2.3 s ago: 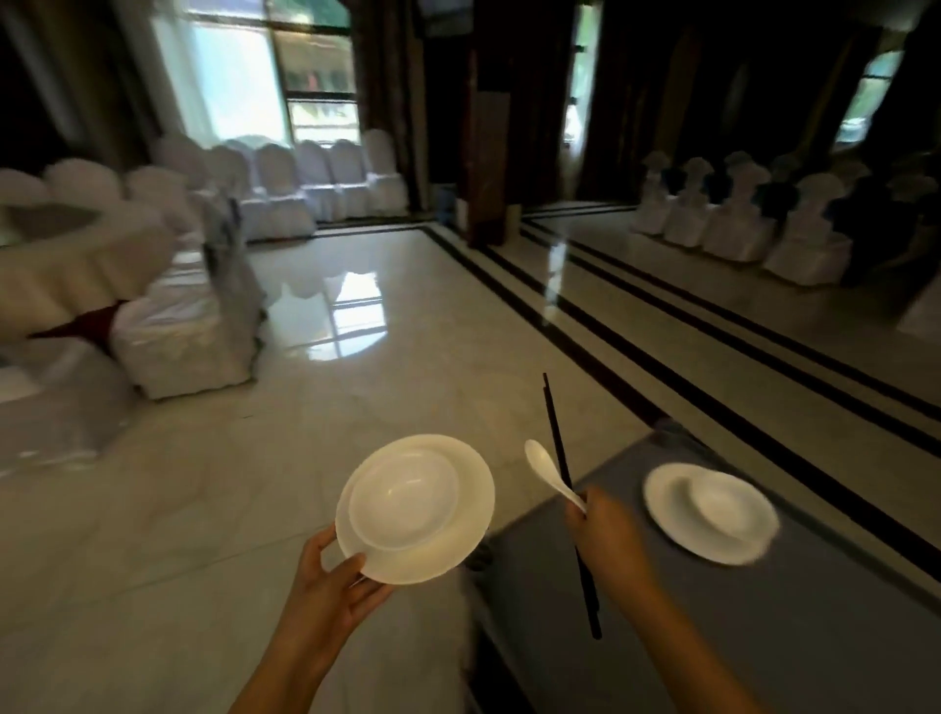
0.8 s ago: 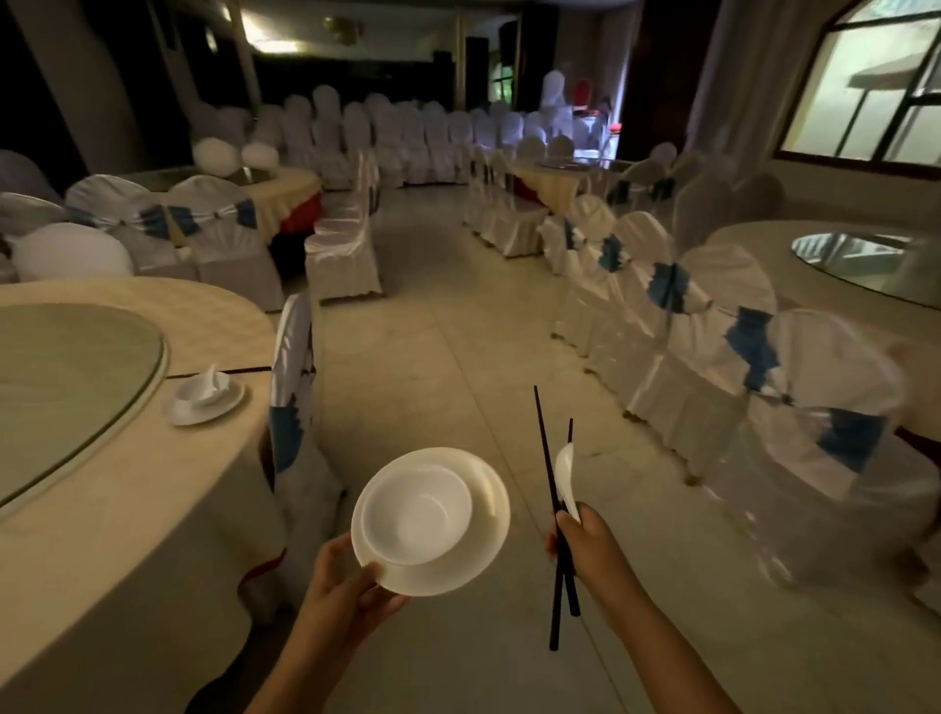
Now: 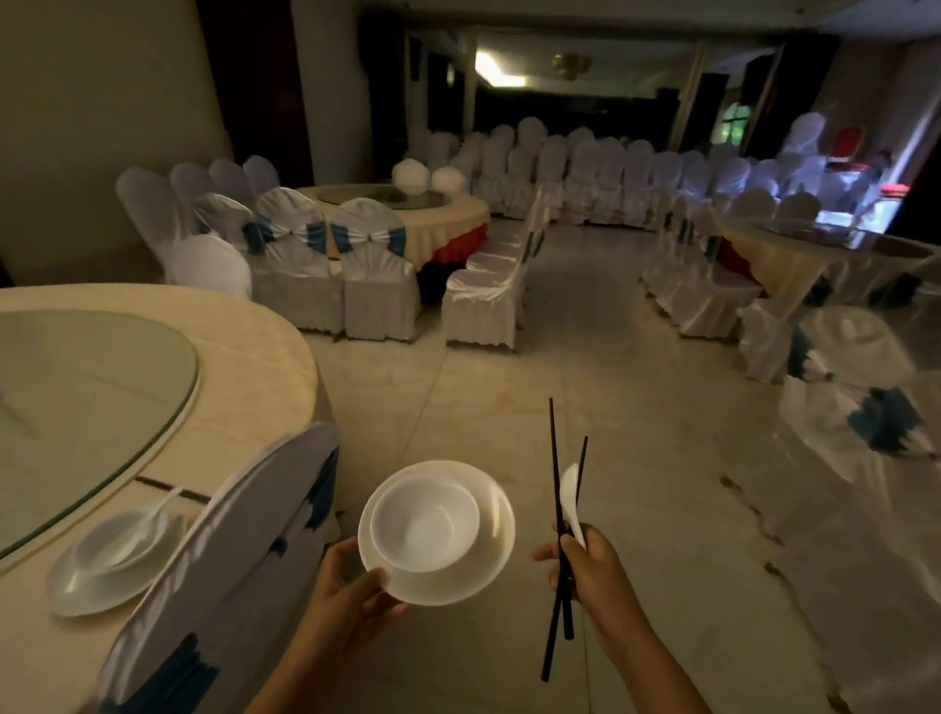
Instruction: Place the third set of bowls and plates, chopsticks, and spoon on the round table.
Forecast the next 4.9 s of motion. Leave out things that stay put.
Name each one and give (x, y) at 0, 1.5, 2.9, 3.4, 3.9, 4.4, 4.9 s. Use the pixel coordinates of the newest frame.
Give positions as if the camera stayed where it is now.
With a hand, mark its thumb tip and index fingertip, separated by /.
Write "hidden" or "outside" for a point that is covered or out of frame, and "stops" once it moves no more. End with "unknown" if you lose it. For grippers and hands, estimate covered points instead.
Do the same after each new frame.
white plate: (437, 533) (360, 261) (196, 258) (173, 278) (167, 298) stops
small white bowl: (425, 523) (356, 255) (195, 254) (173, 275) (169, 296) stops
pair of black chopsticks: (563, 542) (407, 230) (188, 221) (150, 261) (139, 288) (135, 295) (136, 298)
white ceramic spoon: (570, 501) (405, 214) (185, 200) (141, 243) (130, 275) (129, 282) (125, 284)
left hand: (390, 561)/(378, 532) (364, 257)/(350, 255) (220, 254)/(209, 255) (193, 272)/(187, 275) (186, 290)/(184, 296) (182, 291)/(179, 299) (196, 294)/(192, 297)
right hand: (563, 525)/(546, 520) (406, 229)/(403, 229) (186, 218)/(185, 222) (146, 258)/(148, 261) (137, 286)/(140, 288) (133, 291)/(137, 292) (132, 295)/(136, 295)

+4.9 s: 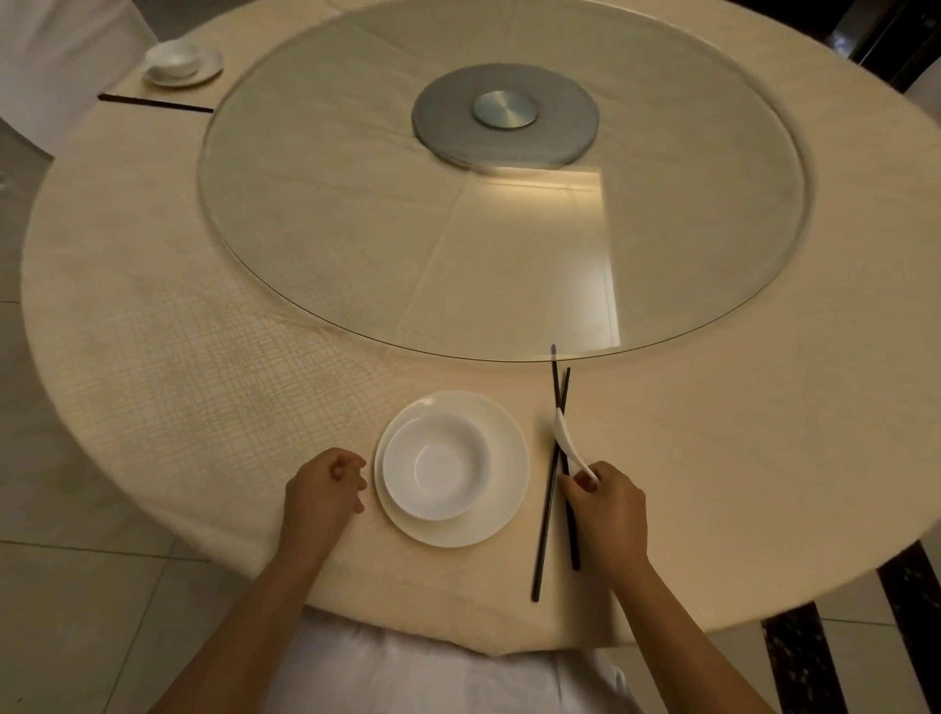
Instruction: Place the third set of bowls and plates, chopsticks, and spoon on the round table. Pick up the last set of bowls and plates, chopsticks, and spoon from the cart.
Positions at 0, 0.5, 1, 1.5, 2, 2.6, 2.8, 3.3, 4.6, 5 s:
small white bowl: (435, 465) (437, 464) (440, 463) (450, 460) (453, 459) (453, 459) (454, 461) (456, 466) hidden hidden
pair of black chopsticks: (557, 474) (553, 482) (553, 491) (554, 493) (554, 493) (554, 493) (554, 493) (554, 493) hidden hidden
white ceramic spoon: (570, 445) (548, 452) (545, 464) (579, 412) (458, 458) (472, 457) (471, 459) (475, 464) hidden hidden
left hand: (348, 465)/(365, 465) (389, 469)/(398, 474) (391, 469)/(400, 468) (395, 467)/(400, 459) (401, 464)/(403, 455) (403, 468)/(405, 452) (405, 469)/(405, 451) (368, 453)/(365, 429) outside outside
right hand: (570, 475)/(578, 494) (549, 482)/(560, 492) (556, 492)/(562, 501) (601, 455)/(583, 446) (498, 460)/(496, 463) (534, 461)/(528, 451) (532, 463)/(530, 450) (540, 437)/(556, 417) outside outside

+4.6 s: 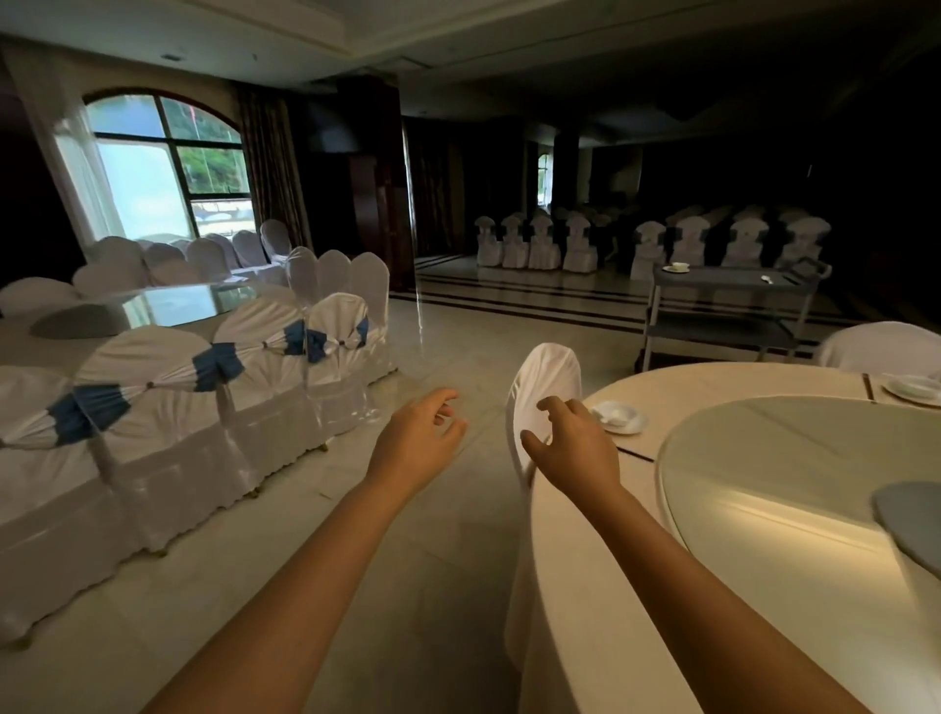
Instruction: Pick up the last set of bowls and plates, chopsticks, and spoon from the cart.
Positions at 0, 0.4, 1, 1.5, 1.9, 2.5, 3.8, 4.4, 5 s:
left hand: (461, 413)/(456, 388) (433, 319)/(428, 300) (460, 276)/(460, 264) (511, 281)/(512, 277) (550, 272)/(552, 273) (628, 261)/(630, 261) (680, 259)/(677, 259) (666, 269)/(661, 272) (669, 271)/(669, 269)
right hand: (522, 425)/(541, 395) (476, 325)/(491, 308) (486, 287)/(501, 273) (528, 286)/(537, 282) (565, 278)/(573, 277) (641, 262)/(650, 261) (700, 259)/(704, 257) (688, 270)/(690, 273) (690, 272)/(691, 273)

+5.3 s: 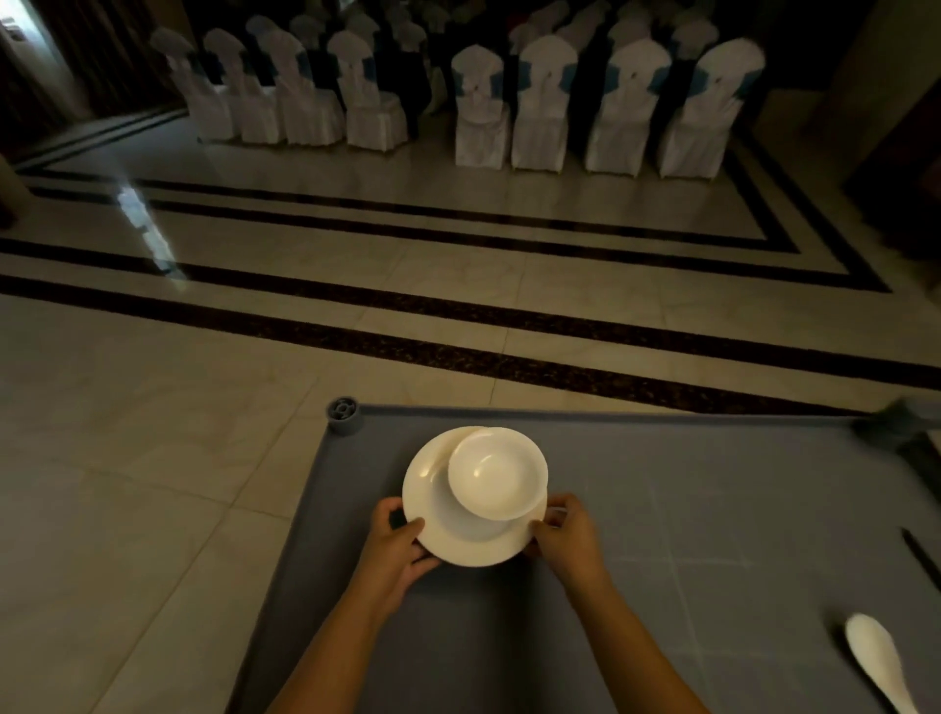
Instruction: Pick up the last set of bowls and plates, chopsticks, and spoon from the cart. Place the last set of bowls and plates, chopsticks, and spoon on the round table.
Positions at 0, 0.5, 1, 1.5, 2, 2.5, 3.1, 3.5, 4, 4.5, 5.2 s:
white plate: (473, 498) (705, 539) (850, 567) (875, 577) (867, 577) (867, 570) outside outside hidden hidden hidden
small white bowl: (497, 474) (727, 511) (861, 529) (893, 541) (884, 540) (886, 535) outside outside hidden hidden hidden
pair of black chopsticks: (922, 558) (922, 558) (922, 558) outside outside outside outside hidden hidden hidden hidden
white ceramic spoon: (881, 662) (881, 662) (868, 657) outside outside outside outside hidden hidden hidden hidden
left hand: (429, 522)/(420, 501) (643, 553)/(629, 510) (794, 597)/(752, 540) (816, 600)/(772, 541) (799, 596)/(767, 541) (804, 593)/(758, 531) outside outside unknown
right hand: (537, 526)/(544, 509) (820, 603)/(835, 581) (907, 696)/(901, 689) outside outside outside outside unknown

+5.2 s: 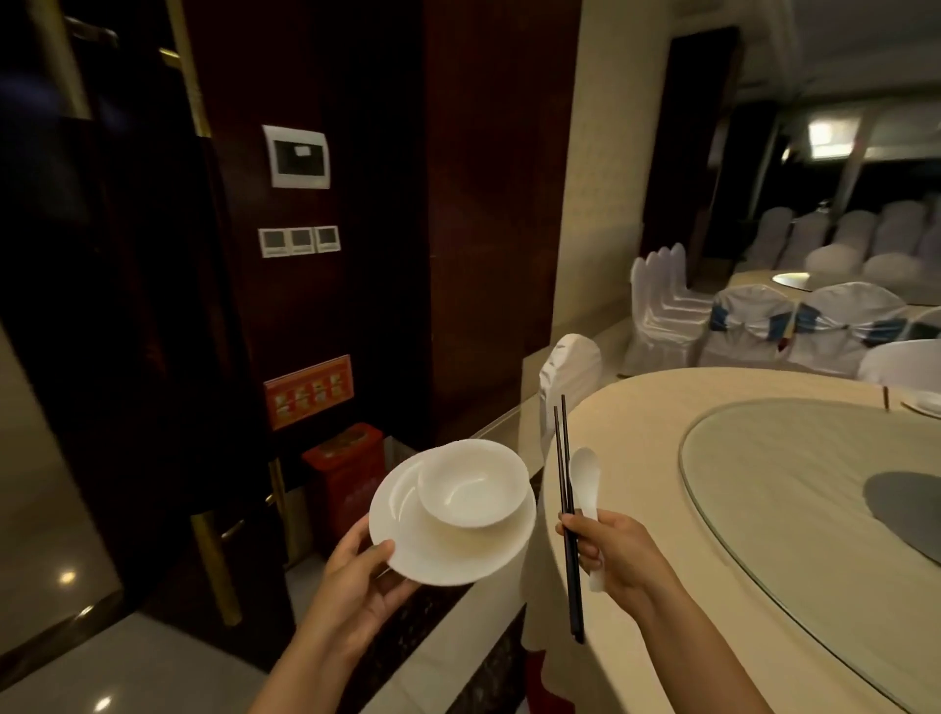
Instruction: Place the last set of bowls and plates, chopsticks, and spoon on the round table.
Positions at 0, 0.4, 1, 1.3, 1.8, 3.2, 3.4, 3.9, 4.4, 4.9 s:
white plate: (451, 517) (501, 413) (528, 331) (565, 319) (625, 319) (640, 408) (638, 409) (635, 412) (634, 404) (634, 404)
small white bowl: (472, 484) (511, 403) (536, 326) (573, 315) (631, 317) (640, 417) (638, 417) (636, 421) (635, 414) (636, 412)
pair of black chopsticks: (569, 520) (572, 412) (572, 346) (602, 338) (643, 341) (617, 421) (616, 418) stops
white ceramic spoon: (588, 499) (587, 405) (589, 347) (619, 341) (660, 349) (625, 439) (624, 435) (624, 433) (641, 409) (635, 413)
left hand: (398, 542)/(394, 509) (466, 418)/(465, 405) (507, 331)/(510, 325) (545, 320)/(553, 317) (608, 317)/(619, 315) (636, 399)/(651, 403) (636, 399)/(648, 403) (631, 399)/(644, 405) stops
right hand: (560, 517)/(558, 528) (565, 409)/(563, 414) (570, 347)/(566, 348) (600, 340)/(596, 340) (641, 346)/(638, 345) (612, 429)/(611, 428) (611, 427)/(609, 424) (613, 426)/(608, 422) (627, 405)/(633, 405) (631, 409)/(634, 410)

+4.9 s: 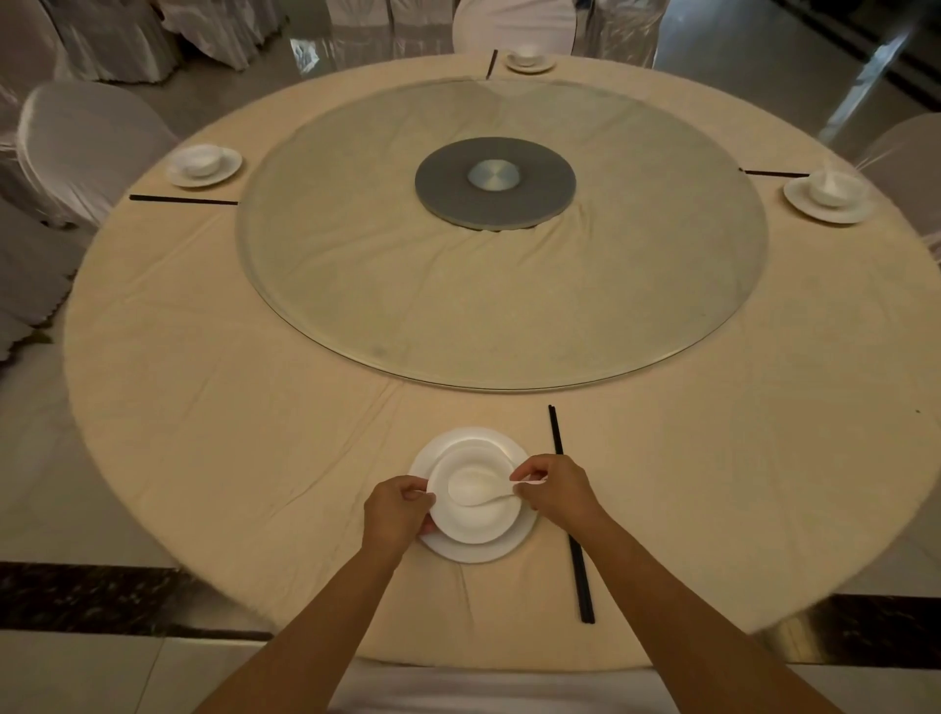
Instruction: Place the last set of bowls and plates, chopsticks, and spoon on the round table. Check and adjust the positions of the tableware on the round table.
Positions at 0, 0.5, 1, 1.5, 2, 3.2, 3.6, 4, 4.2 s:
white plate: (473, 495) (473, 495) (473, 496) (485, 517) stops
small white bowl: (473, 490) (475, 488) (477, 488) (488, 510) stops
pair of black chopsticks: (570, 514) (570, 514) (573, 515) (579, 525) (580, 538) (554, 515) stops
white ceramic spoon: (490, 487) (492, 488) (494, 491) (507, 513) stops
left hand: (426, 499)/(432, 490) (402, 478)/(405, 485) (408, 504)/(417, 483) (421, 523)/(426, 500) (420, 530)/(425, 507) (547, 409)/(527, 382) outside/(918, 213) outside outside
right hand: (516, 488)/(510, 481) (572, 467)/(582, 466) (571, 512)/(582, 518) (577, 522)/(587, 527) (577, 538)/(588, 540) (669, 440)/(686, 436) outside outside outside

